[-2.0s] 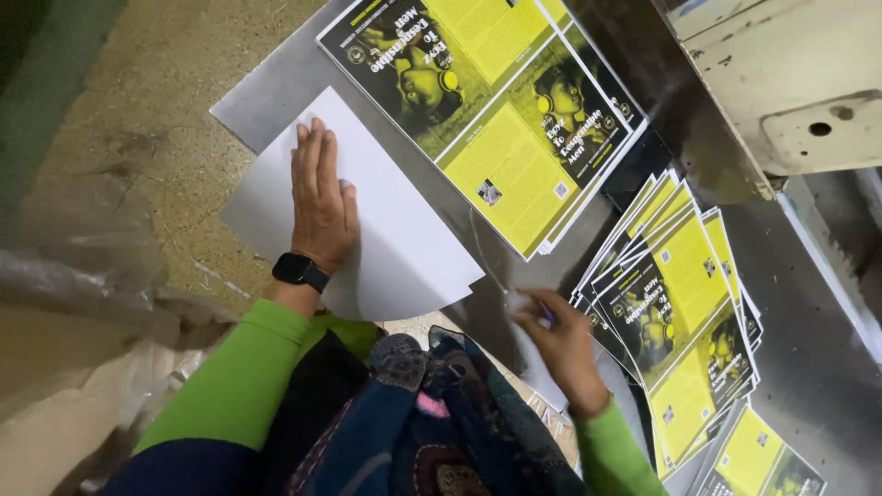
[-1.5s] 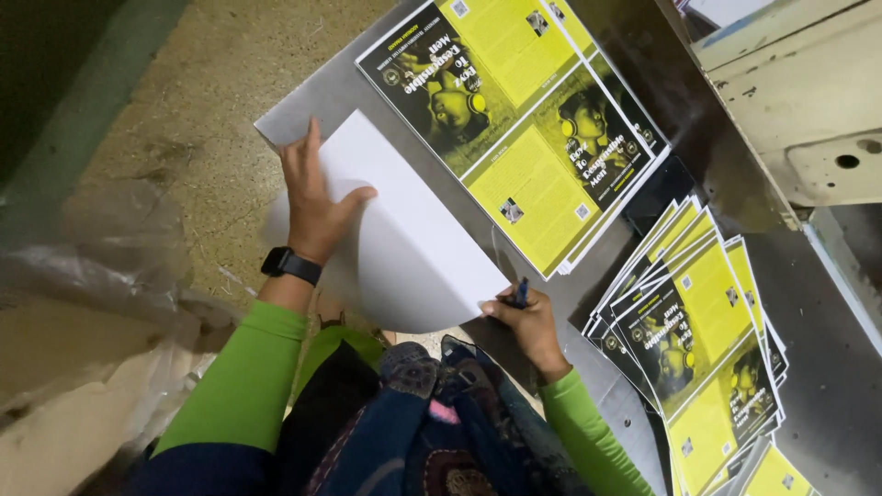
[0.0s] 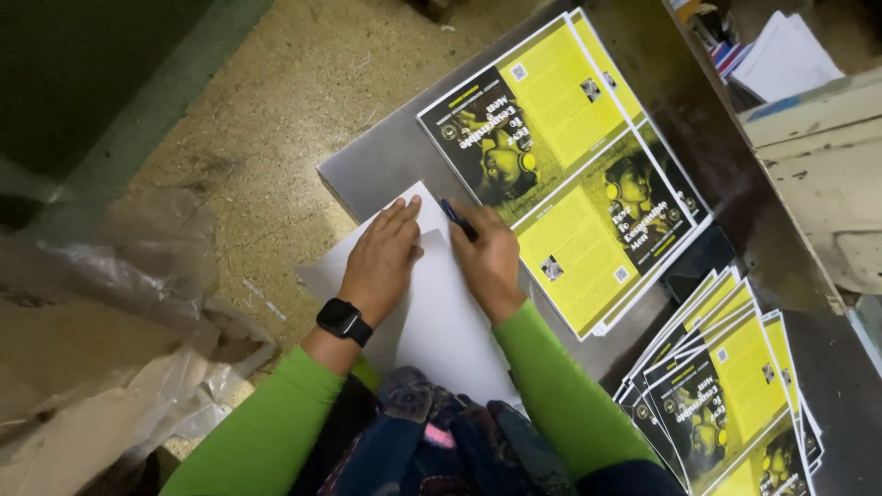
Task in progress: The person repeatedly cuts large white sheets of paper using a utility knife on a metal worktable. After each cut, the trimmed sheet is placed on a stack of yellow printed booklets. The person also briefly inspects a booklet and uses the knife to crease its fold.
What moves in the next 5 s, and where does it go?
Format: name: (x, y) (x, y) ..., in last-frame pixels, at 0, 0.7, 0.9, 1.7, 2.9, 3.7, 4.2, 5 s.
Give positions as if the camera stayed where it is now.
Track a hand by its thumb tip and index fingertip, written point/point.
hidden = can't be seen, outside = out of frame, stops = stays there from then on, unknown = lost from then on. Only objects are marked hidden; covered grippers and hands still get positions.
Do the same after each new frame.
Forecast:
large sheets, white on the back with yellow and black cover print: (420, 296) (415, 287) (417, 286) (427, 293) (417, 316) (444, 356) (447, 361) (513, 431)
blue utility knife: (456, 218) (444, 205) (446, 207) (520, 306) (458, 197) (483, 251) (508, 321) (729, 422)
left hand: (421, 250)/(415, 240) (419, 249)/(433, 221) (420, 250)/(433, 221) (420, 252)/(434, 223) (407, 272)/(373, 255) (426, 326)/(394, 309) (423, 335)/(389, 313) (433, 460)/(411, 442)
right hand: (450, 226)/(451, 202) (435, 211)/(432, 194) (440, 215)/(436, 199) (516, 316)/(511, 298) (427, 212)/(432, 211) (455, 262)/(455, 257) (473, 362)/(484, 309) (702, 421)/(682, 387)

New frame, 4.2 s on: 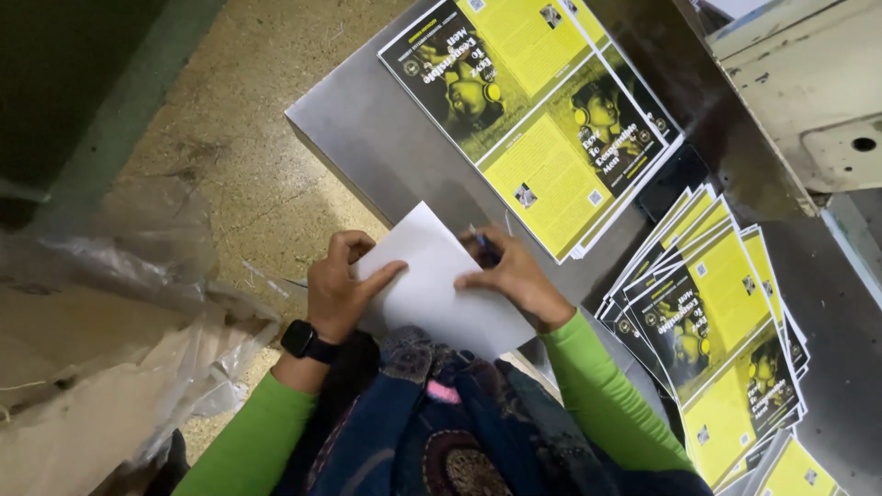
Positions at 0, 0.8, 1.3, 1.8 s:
large sheets, white on the back with yellow and black cover print: (427, 287) (476, 314) (476, 204) (602, 209)
blue utility knife: (482, 245) (686, 301) (659, 321) (767, 311)
left hand: (402, 264)/(367, 245) (401, 336)/(379, 323) (334, 282)/(290, 244) (463, 279)/(440, 201)
right hand: (452, 285)/(460, 238) (660, 301)/(642, 276) (613, 318)/(623, 303) (732, 287)/(771, 268)

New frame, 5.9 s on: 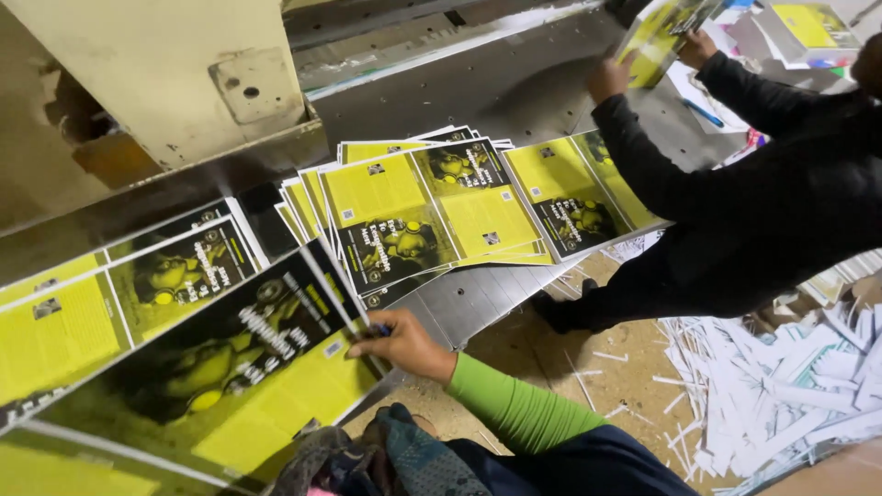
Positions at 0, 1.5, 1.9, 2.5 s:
large sheets, white on the back with yellow and black cover print: (172, 406) (278, 338) (281, 337) (334, 295)
blue utility knife: (375, 331) (483, 275) (485, 258) (489, 243)
right hand: (342, 360)/(345, 341) (448, 302)/(454, 284) (453, 280)/(453, 270) (460, 261)/(466, 258)

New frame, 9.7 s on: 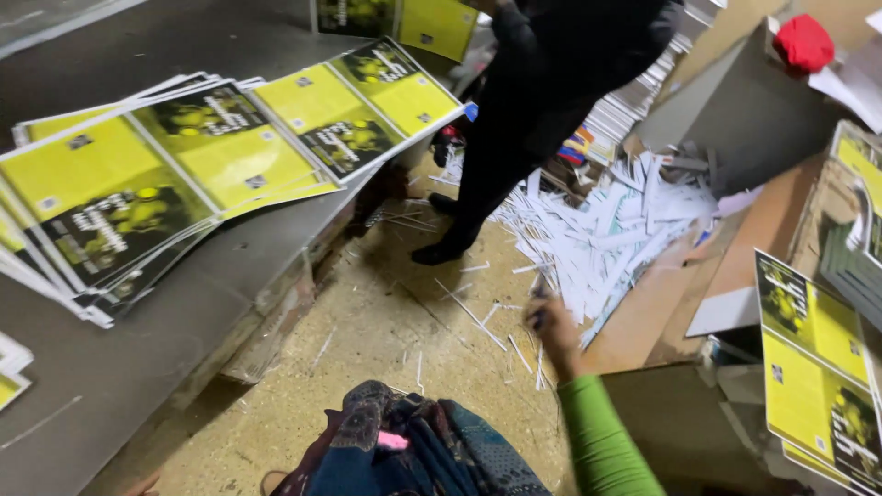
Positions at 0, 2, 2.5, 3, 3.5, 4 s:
blue utility knife: (537, 306) hidden (185, 415) (374, 363) (209, 405) (206, 387)
right hand: (536, 319)/(526, 307) outside (204, 390)/(140, 392) (381, 362)/(375, 354) (234, 400)/(200, 373) (238, 371)/(212, 346)

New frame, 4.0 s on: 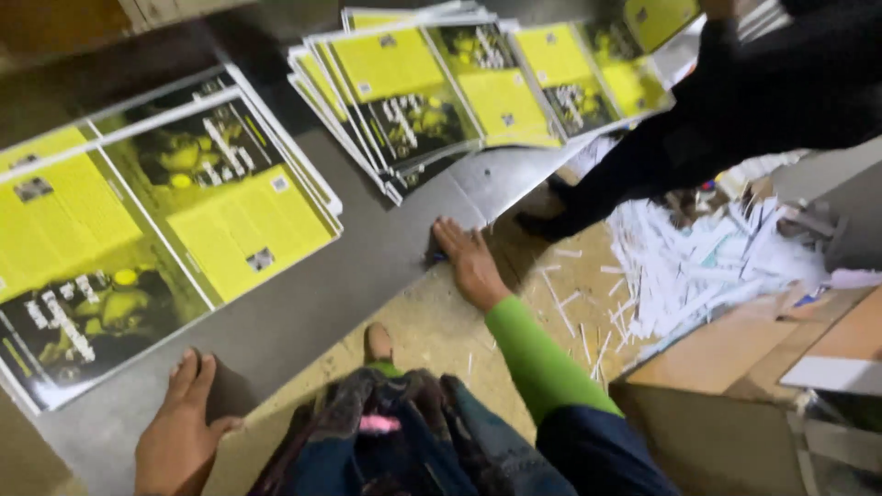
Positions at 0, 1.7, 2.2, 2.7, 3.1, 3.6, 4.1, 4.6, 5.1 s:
blue utility knife: (437, 255) (507, 267) (490, 254) (453, 267) (450, 274) (427, 303) (452, 284) (479, 265) (534, 276)
right hand: (467, 251)/(450, 224) (503, 274)/(504, 260) (481, 264)/(496, 239) (449, 287)/(465, 239) (450, 291)/(465, 242) (445, 301)/(431, 266) (485, 299)/(483, 250) (494, 281)/(492, 227) (527, 271)/(531, 264)

